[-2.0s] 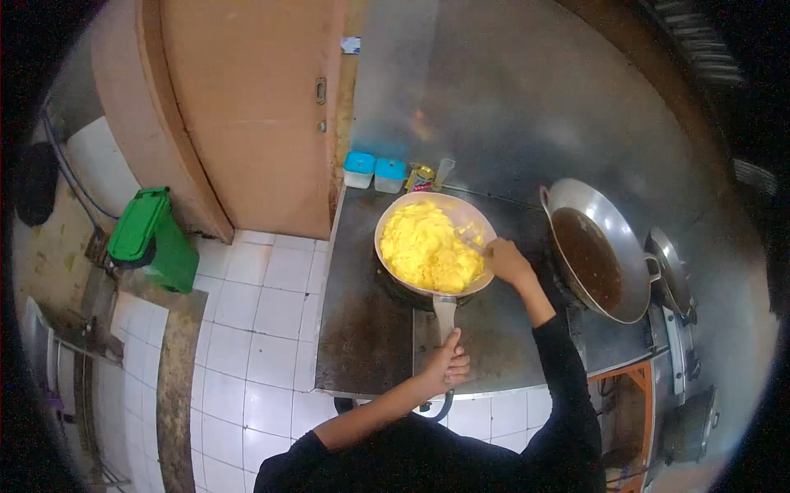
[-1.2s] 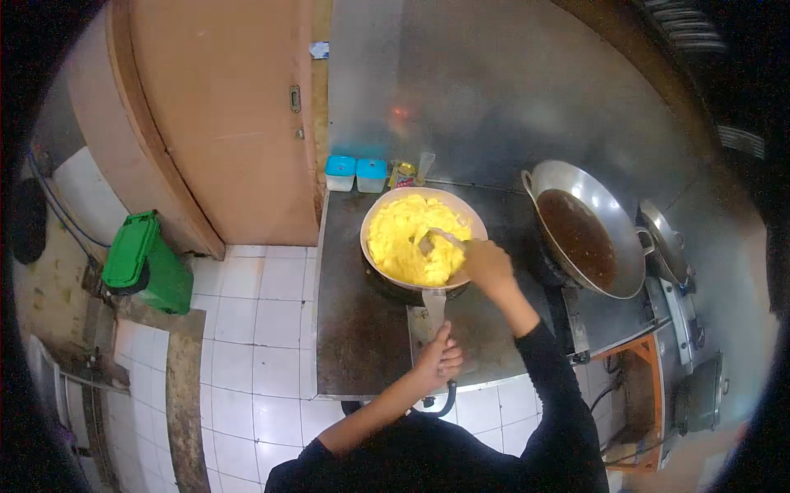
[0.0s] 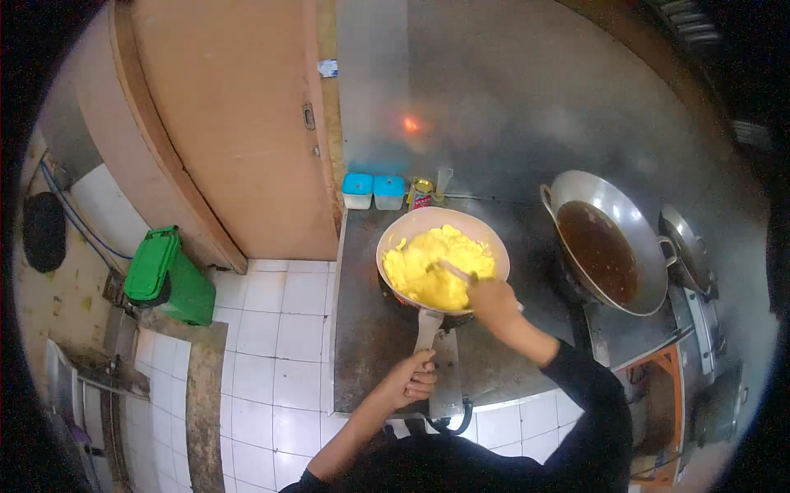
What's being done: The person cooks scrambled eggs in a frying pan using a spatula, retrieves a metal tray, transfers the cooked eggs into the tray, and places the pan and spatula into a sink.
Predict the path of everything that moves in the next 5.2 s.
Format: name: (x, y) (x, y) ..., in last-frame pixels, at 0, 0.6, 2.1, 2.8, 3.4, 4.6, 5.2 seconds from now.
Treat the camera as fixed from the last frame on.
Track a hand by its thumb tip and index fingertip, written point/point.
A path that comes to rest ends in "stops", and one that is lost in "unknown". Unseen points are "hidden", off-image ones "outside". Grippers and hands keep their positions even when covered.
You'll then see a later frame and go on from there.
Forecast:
beige spatula: (458, 272) (424, 281) (466, 255) (477, 285) (473, 277) (488, 281) (480, 234)
scrambled eggs: (437, 266) (439, 264) (436, 263) (433, 265) (433, 265) (413, 267) (426, 264)
left hand: (432, 349)/(426, 368) (460, 354)/(460, 373) (466, 351)/(467, 369) (467, 350)/(468, 370) (465, 351)/(467, 370) (465, 350)/(468, 370) (446, 354)/(444, 373)
right hand: (477, 294)/(479, 286) (449, 315)/(451, 308) (479, 281)/(480, 280) (497, 303)/(501, 298) (496, 293)/(495, 289) (519, 302)/(512, 285) (507, 236)/(494, 227)

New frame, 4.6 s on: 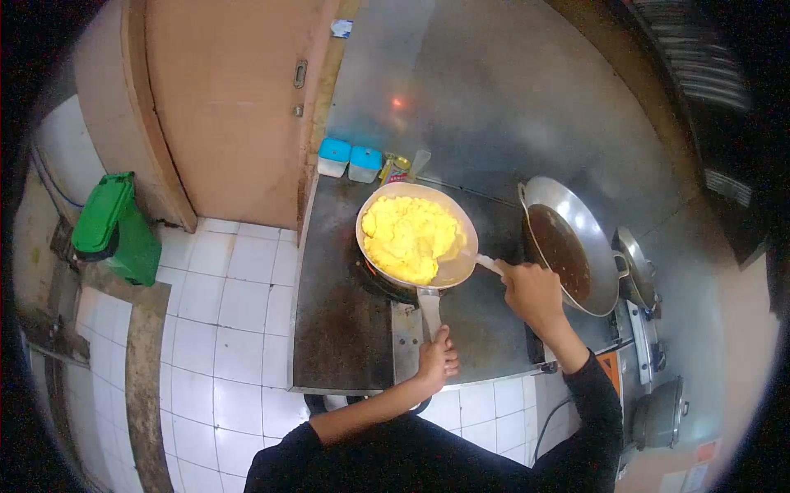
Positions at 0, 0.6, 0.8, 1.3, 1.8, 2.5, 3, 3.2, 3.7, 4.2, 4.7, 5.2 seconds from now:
beige frying pan: (417, 237) (418, 236) (424, 234) (427, 234) (427, 230) (434, 232) (438, 233) (439, 234) (435, 236) (428, 239) stops
beige spatula: (481, 260) (464, 218) (470, 226) (489, 240) (427, 215) (436, 203) (451, 238) (486, 231) (424, 257) (476, 251) (430, 246) (479, 241)
scrambled eggs: (409, 238) (406, 238) (409, 240) (414, 240) (406, 240) (418, 243) (437, 233) (437, 234) (420, 234) (423, 239) (422, 232) (416, 241)
left hand: (446, 326)/(447, 347) (429, 329)/(426, 348) (423, 326)/(419, 345) (433, 327)/(433, 347) (449, 323)/(451, 342) (423, 326)/(419, 345) (418, 325)/(413, 344) (418, 327)/(414, 344) (433, 327)/(430, 346) (430, 327)/(427, 346) (431, 328)/(427, 347) (441, 327)/(439, 348)
right hand: (509, 283)/(504, 267) (489, 223)/(478, 213) (496, 232)/(481, 222) (511, 266)/(509, 260) (460, 247)/(460, 239) (464, 206)/(460, 206) (465, 225)/(464, 216) (513, 223)/(513, 218) (441, 263)/(441, 258) (499, 263)/(503, 260) (450, 263)/(453, 263) (489, 248)/(494, 248)

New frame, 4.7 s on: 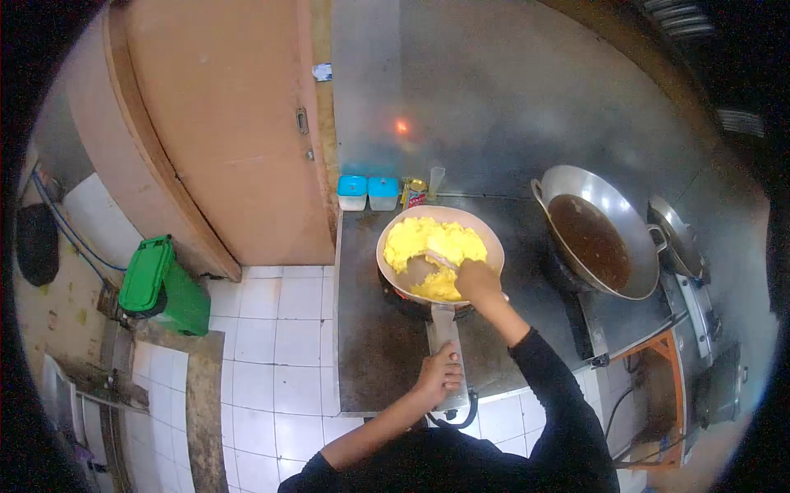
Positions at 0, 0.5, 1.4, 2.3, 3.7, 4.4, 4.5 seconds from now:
beige frying pan: (441, 256) (437, 254) (440, 256) (444, 251) (455, 248) stops
beige spatula: (444, 263) (496, 247) (483, 287) (473, 228) (480, 277) (445, 253) (464, 255)
scrambled eggs: (434, 250) (435, 259) (434, 263) (435, 259) (454, 250) (447, 257) (446, 257)
left hand: (454, 342)/(452, 360) (463, 339)/(465, 359) (464, 340)/(465, 358) (412, 334)/(405, 351) (404, 327)/(398, 344) (422, 334)/(416, 353) (428, 336)/(425, 355)
right hand: (466, 275)/(471, 274) (507, 252)/(513, 251) (513, 296)/(507, 288) (489, 224)/(488, 231) (508, 274)/(514, 282) (471, 265)/(472, 271) (492, 265)/(495, 266)

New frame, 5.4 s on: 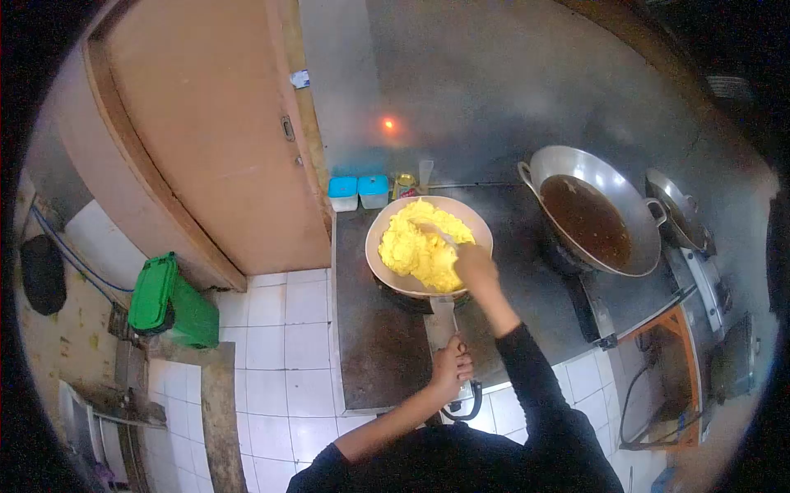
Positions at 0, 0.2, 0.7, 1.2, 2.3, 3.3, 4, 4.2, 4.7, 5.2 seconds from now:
beige frying pan: (430, 246) (428, 247) (422, 248) (416, 249) stops
beige spatula: (447, 242) (438, 254) (473, 259) (445, 258) (480, 253) (439, 203) (489, 222) (475, 237) (462, 246) (457, 256)
scrambled eggs: (425, 245) (423, 251) (419, 252) (397, 254) (399, 253) (411, 254) (414, 253) (418, 254) (410, 257) (402, 253)
left hand: (458, 332)/(461, 350) (459, 332)/(460, 351) (464, 328)/(468, 347) (464, 327)/(468, 347) (462, 328)/(469, 349) (442, 326)/(445, 348) (448, 330)/(452, 351) (460, 330)/(466, 348) (448, 329)/(451, 350) (448, 330)/(449, 351)
right hand: (455, 258)/(458, 257) (457, 266)/(460, 260) (498, 271)/(501, 267) (483, 270)/(460, 256) (515, 265)/(506, 249) (464, 201)/(441, 196) (516, 231)/(525, 230) (492, 243)/(500, 241) (487, 262)/(484, 247) (500, 269)/(490, 257)

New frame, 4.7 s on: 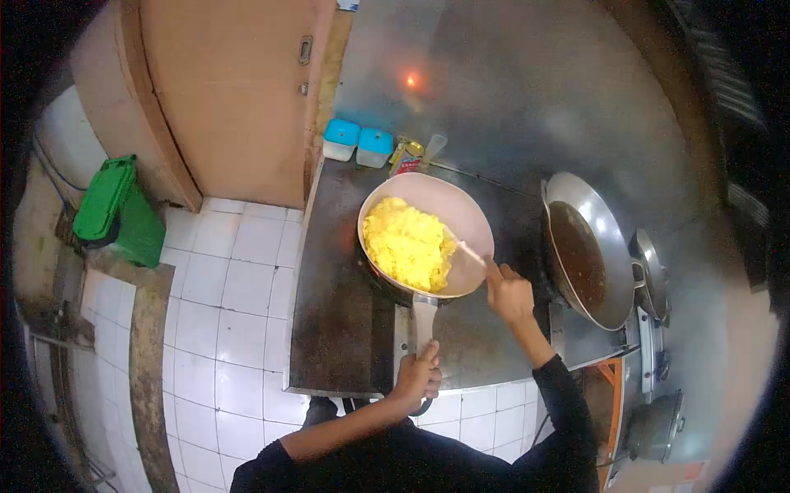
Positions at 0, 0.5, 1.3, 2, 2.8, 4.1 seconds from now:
beige spatula: (469, 251) (475, 271) (449, 256) (438, 284) (455, 254) (451, 257)
right hand: (491, 278)/(492, 261) (517, 301)/(509, 284) (462, 279)/(456, 262) (456, 310)/(457, 297) (476, 292)/(476, 271) (471, 288)/(466, 275)

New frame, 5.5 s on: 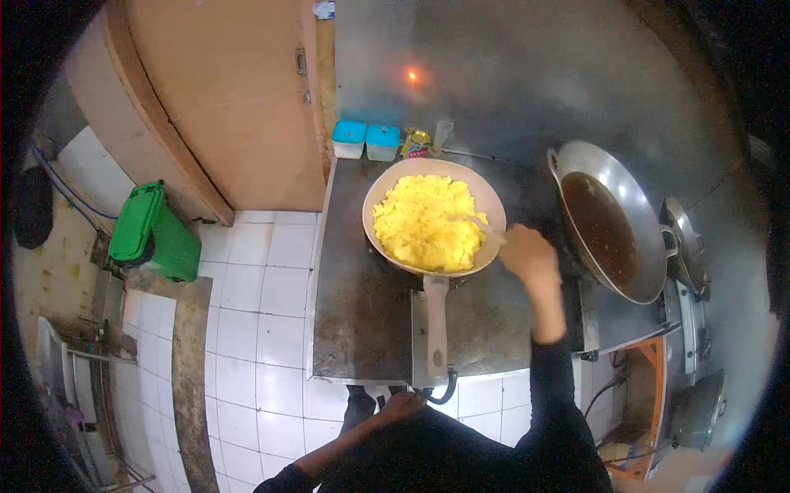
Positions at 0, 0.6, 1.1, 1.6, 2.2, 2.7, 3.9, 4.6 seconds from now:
beige spatula: (486, 229) (493, 254) (461, 214) (488, 188) (491, 209) (473, 229) (487, 210) (459, 206)
scrambled eggs: (427, 223) (433, 220) (424, 217) (413, 216) (422, 213) (427, 210) (409, 213) (418, 222)
left hand: (424, 406)/(422, 403) (432, 403)/(430, 402) (409, 394)/(403, 399) (445, 314)/(439, 332) (407, 314)/(395, 332) (408, 313)/(394, 328) (450, 318)/(444, 339) (403, 303)/(389, 321)
right hand: (507, 242)/(509, 242) (513, 266)/(514, 259) (484, 227)/(480, 218) (516, 169)/(513, 175) (508, 186)/(511, 191) (497, 219)/(498, 228) (505, 231)/(510, 242) (479, 222)/(486, 217)

